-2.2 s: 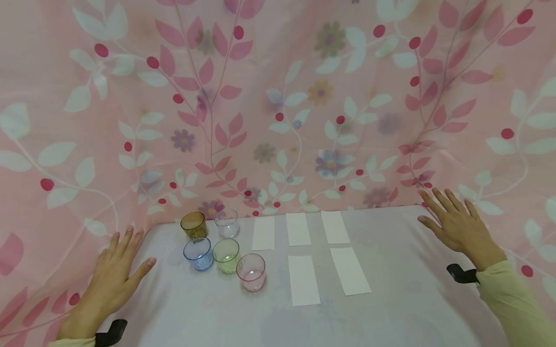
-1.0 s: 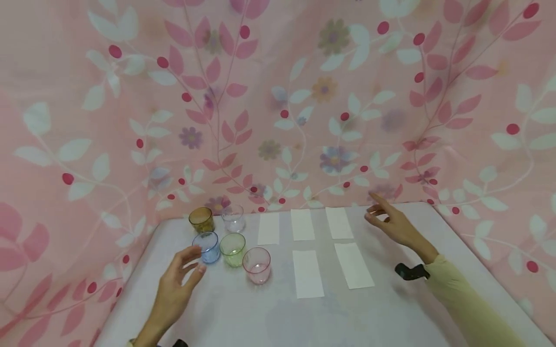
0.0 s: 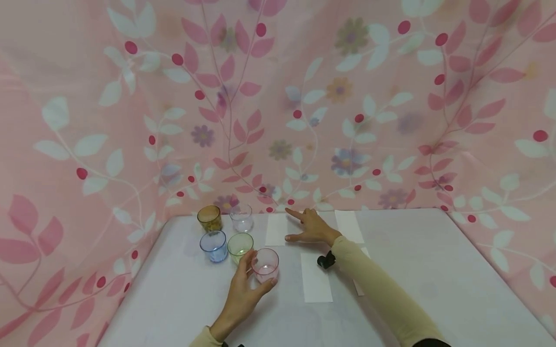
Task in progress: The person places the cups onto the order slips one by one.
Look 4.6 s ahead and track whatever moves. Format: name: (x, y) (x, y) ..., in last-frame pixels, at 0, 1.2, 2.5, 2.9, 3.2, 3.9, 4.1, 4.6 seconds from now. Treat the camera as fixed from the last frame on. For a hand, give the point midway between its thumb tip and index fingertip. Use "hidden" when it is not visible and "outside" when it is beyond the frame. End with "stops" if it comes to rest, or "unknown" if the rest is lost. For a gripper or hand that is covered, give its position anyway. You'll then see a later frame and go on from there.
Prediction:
pink glass cup: (266, 265) (256, 248) (275, 212) (277, 221) stops
left hand: (262, 264) (256, 247) (273, 210) (276, 217) (276, 219) (265, 210) (241, 219) (208, 242)

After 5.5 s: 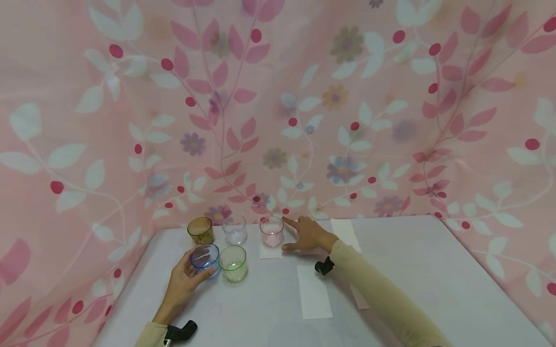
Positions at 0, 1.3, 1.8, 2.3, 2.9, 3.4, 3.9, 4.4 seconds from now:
blue glass cup: (206, 261) (199, 256) (213, 228) (275, 208) (313, 213) (312, 227) stops
left hand: (205, 258) (194, 253) (209, 227) (272, 206) (312, 211) (312, 224) (309, 223) (309, 212)
right hand: (282, 235) (317, 237) stops

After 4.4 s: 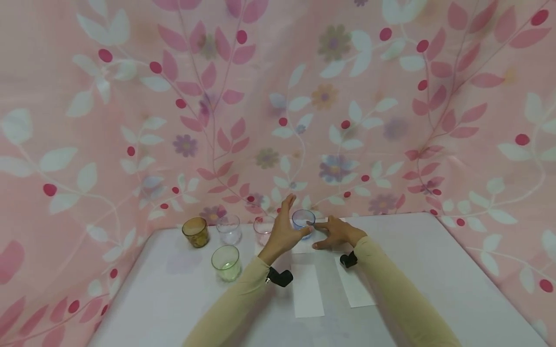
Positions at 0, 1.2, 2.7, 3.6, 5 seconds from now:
green glass cup: (227, 262) (227, 262) (225, 264) (283, 210) (342, 223)
left hand: (301, 211) (230, 255) (229, 260) (290, 212) (345, 219)
right hand: (313, 238) (313, 238) (344, 234) (343, 233) (345, 239)

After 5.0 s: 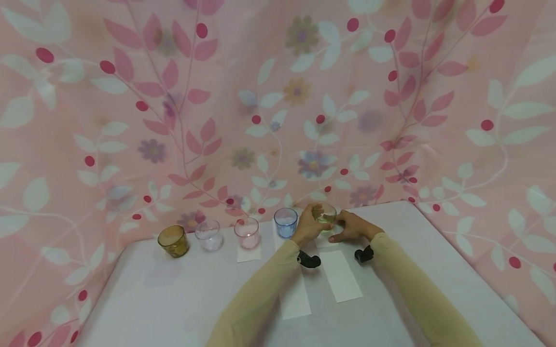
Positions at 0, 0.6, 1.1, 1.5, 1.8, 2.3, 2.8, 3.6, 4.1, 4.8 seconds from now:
amber glass cup: (174, 241) (174, 241) (174, 241) (174, 241) (174, 241) (172, 241) (173, 245) (184, 226) (251, 249) (289, 275)
left hand: (326, 215) (328, 202) (272, 182) (176, 207) (166, 230) (170, 237) (171, 241) (183, 226) (252, 249) (289, 274)
right hand: (328, 235) (330, 236) (326, 231) (327, 233) (329, 234) (331, 229) (338, 239) (299, 283) stops

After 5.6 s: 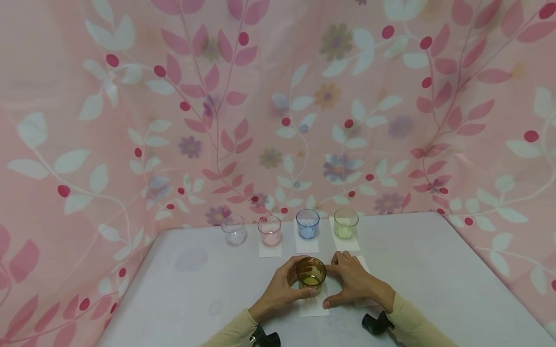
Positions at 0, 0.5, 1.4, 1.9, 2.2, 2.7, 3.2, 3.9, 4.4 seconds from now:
clear glass cup: (234, 230) (234, 230) (234, 231) (233, 229) (230, 228) (234, 222) (285, 233) (355, 252) (362, 268)
left hand: (312, 275) (266, 236) (227, 227) (232, 227) (232, 227) (238, 219) (286, 232) (356, 250) (363, 266)
right hand: (320, 288) (325, 282) (365, 274) (365, 276) (365, 276) (365, 275) (365, 276) (366, 277) (368, 281)

